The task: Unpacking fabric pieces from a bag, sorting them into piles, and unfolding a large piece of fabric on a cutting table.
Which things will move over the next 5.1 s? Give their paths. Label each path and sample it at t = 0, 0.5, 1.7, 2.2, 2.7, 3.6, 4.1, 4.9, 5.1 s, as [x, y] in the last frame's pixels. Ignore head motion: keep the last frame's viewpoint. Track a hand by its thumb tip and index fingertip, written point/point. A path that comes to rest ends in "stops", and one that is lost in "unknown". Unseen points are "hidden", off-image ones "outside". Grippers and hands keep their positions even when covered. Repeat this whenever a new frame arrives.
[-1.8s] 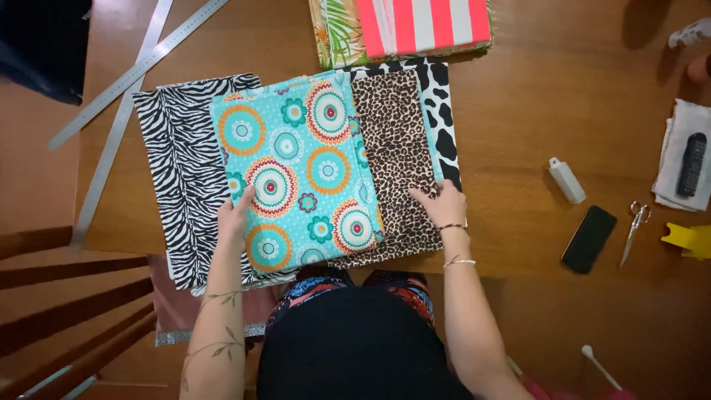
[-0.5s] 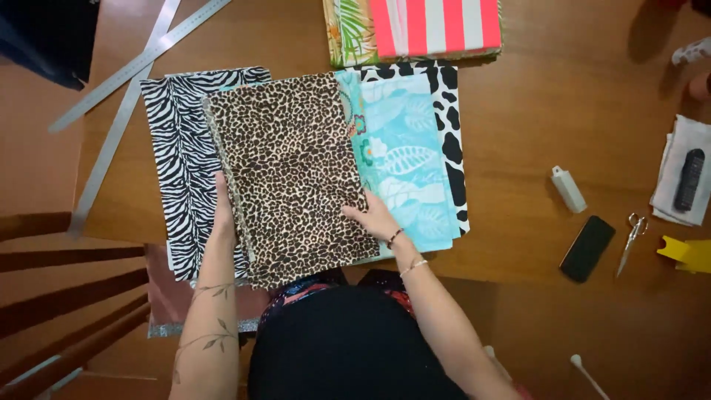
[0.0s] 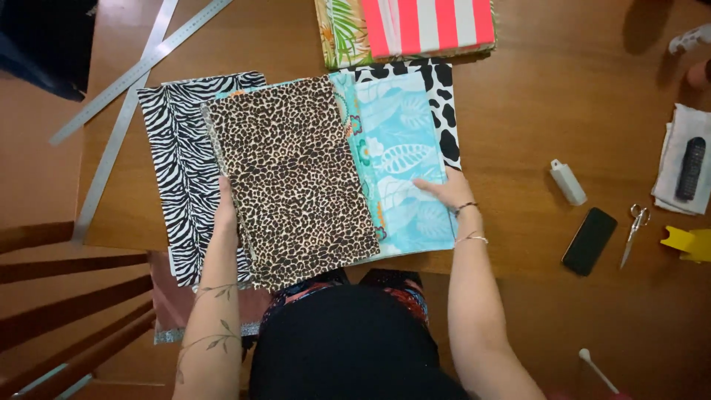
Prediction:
leopard print fabric: [291, 181] [288, 184] [295, 190] [293, 188] [318, 181] [385, 166] [278, 195] [205, 213] [211, 210]
turquoise circle-pattern fabric: [355, 139] [353, 144] [357, 145] [356, 145] [372, 122] [453, 129] [345, 131] [245, 155] [242, 144]
light blue leaf-print fabric: [405, 161] [441, 129] [430, 1] outside stops
cow print fabric: [446, 122] [446, 122] [446, 122] [446, 122] [446, 122] [422, 71] [292, 73] [168, 107] [165, 105]
left hand: [221, 181]/[229, 194] [219, 178]/[228, 190] [221, 167]/[232, 196] [223, 168]/[232, 197] [274, 175]/[268, 176] [359, 154]/[327, 150] [220, 199]/[196, 211] [133, 193]/[130, 226] [140, 192]/[134, 222]
right hand: [410, 182]/[428, 179] [467, 148]/[478, 147] [414, 30]/[446, 25] [394, 73]/[394, 81] [356, 154]/[371, 161] [421, 167]/[432, 168] [317, 193]/[318, 170] [244, 205]/[271, 199] [232, 204]/[257, 195]

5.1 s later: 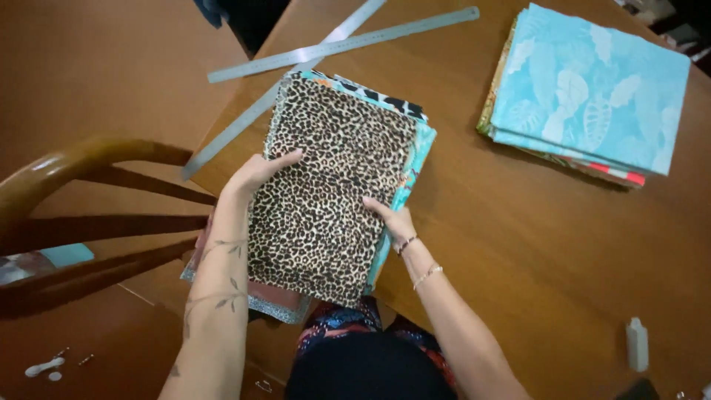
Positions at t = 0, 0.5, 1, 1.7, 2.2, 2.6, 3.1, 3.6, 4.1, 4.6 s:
leopard print fabric: [331, 189] [323, 187] [293, 188] stops
turquoise circle-pattern fabric: [413, 167] [414, 183] [409, 193] [409, 193] [409, 193] [409, 193] [409, 193] [409, 193] hidden hidden
light blue leaf-print fabric: [589, 91] [589, 91] [589, 91] [589, 91] [604, 77] [617, 80] [591, 76] [573, 187] [381, 279] [181, 126]
cow print fabric: [383, 100] [417, 120] [420, 109] stops
pink and white striped fabric: [614, 173] [614, 173] [614, 173] [614, 173] [614, 173] [614, 173] [626, 132] [681, 75] [435, 141] [245, 29]
tropical palm-print fabric: [489, 106] [489, 106] [489, 106] [489, 106] [489, 106] [489, 106] [489, 106] [619, 103] [555, 153] [507, 175]
left hand: [304, 151]/[269, 159] [309, 163]/[259, 161] [397, 122]/[386, 102] [576, 145]/[598, 119] [570, 122]/[570, 116] [603, 140]/[601, 113] [585, 140]/[630, 102] [692, 108]/[686, 72] [436, 188]/[422, 155] outside
right hand: [355, 198]/[372, 198] [357, 211]/[361, 206] [456, 182]/[453, 182] [590, 165]/[586, 162] [595, 157]/[594, 153] [593, 156]/[597, 152] [633, 157]/[641, 140] [608, 133]/[582, 148] [578, 197]/[587, 190] [382, 149]/[393, 139]

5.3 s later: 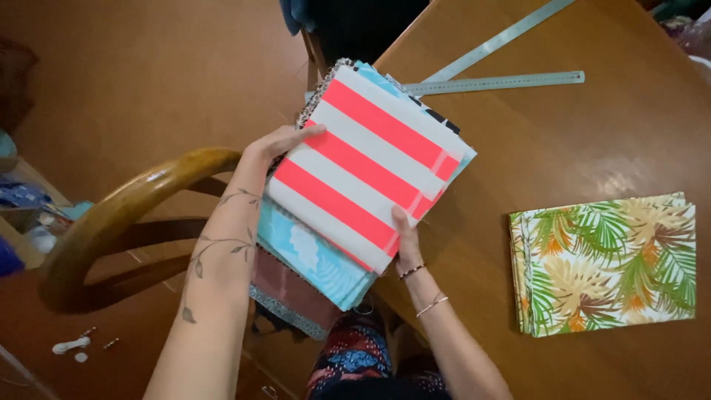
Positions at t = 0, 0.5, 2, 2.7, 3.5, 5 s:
leopard print fabric: [322, 89] [285, 127] hidden hidden hidden hidden
light blue leaf-print fabric: [311, 253] [311, 331] [351, 308] stops
cow print fabric: [440, 118] [410, 144] hidden hidden hidden hidden
pink and white striped fabric: [367, 167] [348, 229] [310, 285] stops
tropical palm-print fabric: [605, 264] [605, 264] [605, 264] [596, 239] [605, 245] [615, 257]
left hand: [344, 131]/[317, 141] [307, 219]/[292, 204] [430, 304]/[440, 302] [531, 244]/[513, 228] [643, 331]/[652, 300] [499, 243]/[500, 244]
right hand: [392, 197]/[391, 198] [372, 281]/[382, 246] [474, 301]/[484, 295] [553, 323]/[576, 310] [662, 308]/[660, 309] outside

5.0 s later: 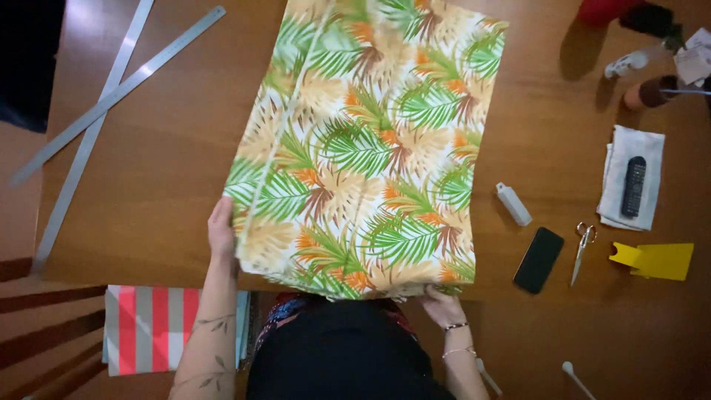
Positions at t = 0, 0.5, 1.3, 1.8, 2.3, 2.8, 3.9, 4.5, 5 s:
tropical palm-print fabric: [367, 150] [362, 155] [354, 164] [303, 177] [257, 187] [272, 175] [236, 130] [230, 120] [294, 146]
long metal ruler: [98, 117] [98, 117] [98, 117] [98, 117] [98, 117] [98, 117] [98, 117] [98, 117] [45, 79]
shorter metal ruler: [120, 91] [120, 91] [120, 91] [120, 91] [120, 91] [120, 91] [120, 91] [120, 91] [33, 70]
left hand: [229, 203]/[235, 203] [278, 230]/[254, 221] [407, 264]/[412, 261] [117, 150]/[118, 133] outside [10, 265]/[11, 252] [68, 163]/[58, 144] [79, 157]/[33, 123] [68, 144]/[36, 132]
right hand: [425, 289]/[425, 269] [437, 267]/[457, 247] [420, 228]/[438, 209] [388, 258]/[424, 232] [319, 293]/[321, 242] [323, 285]/[326, 245] [96, 166]/[68, 152] [45, 130]/[88, 134] [120, 128]/[134, 118]

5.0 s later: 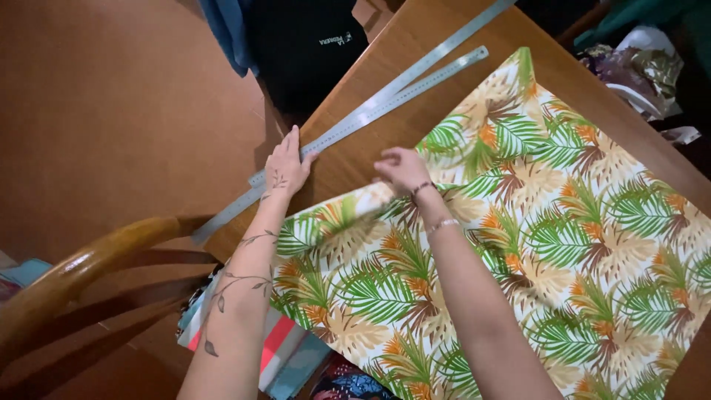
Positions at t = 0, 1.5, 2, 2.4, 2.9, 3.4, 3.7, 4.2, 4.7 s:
long metal ruler: [367, 111] [471, 166] [683, 363] outside outside outside outside outside outside
shorter metal ruler: [378, 111] [564, 46] outside outside outside outside outside stops
left hand: [316, 155]/[296, 128] [403, 174]/[400, 156] [596, 335]/[606, 317] outside outside outside outside outside outside
right hand: [374, 170]/[381, 158] [453, 77]/[459, 90] outside/[701, 266] outside outside outside outside outside outside

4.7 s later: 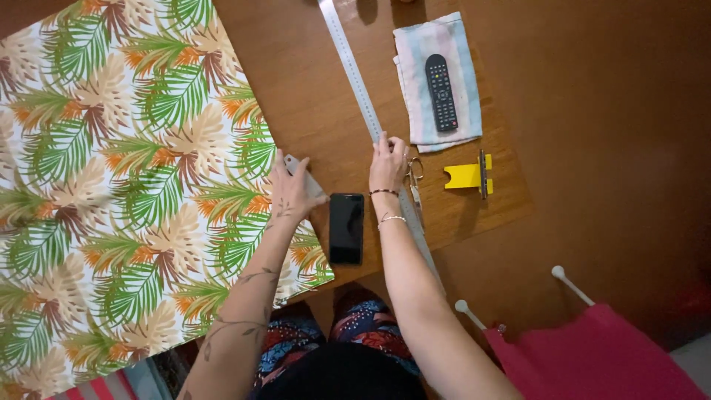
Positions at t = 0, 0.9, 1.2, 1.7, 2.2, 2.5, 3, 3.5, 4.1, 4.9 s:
tropical palm-print fabric: [128, 194] [128, 194] [128, 194] [73, 233] [94, 233] [59, 245] [30, 260] [14, 265] [21, 259] [64, 214]
long metal ruler: [378, 139] [364, 112] [364, 112] [364, 112] [364, 112] [364, 112] [364, 112] [364, 112] [364, 112] hidden
shorter metal ruler: [348, 64] [339, 35] [339, 35] [339, 35] hidden hidden hidden hidden hidden hidden
black smartphone: [347, 228] [426, 107] [420, 96] [395, 126] hidden hidden hidden hidden hidden hidden
small white plastic case: [304, 178] [382, 71] [396, 67] [365, 101] hidden hidden hidden hidden hidden hidden
left hand: [326, 202]/[307, 159] [382, 110]/[389, 73] [399, 115]/[407, 71] [218, 290]/[185, 269] [80, 349]/[37, 345] [3, 356]/outside outside outside outside outside
right hand: [372, 145]/[380, 132] [409, 131]/[447, 93] [409, 119]/[438, 78] [284, 243]/[284, 218] [141, 339]/[109, 315] [108, 381]/[64, 339] [97, 356]/[97, 356] [46, 389]/[38, 384] outside [39, 281]/[45, 273]

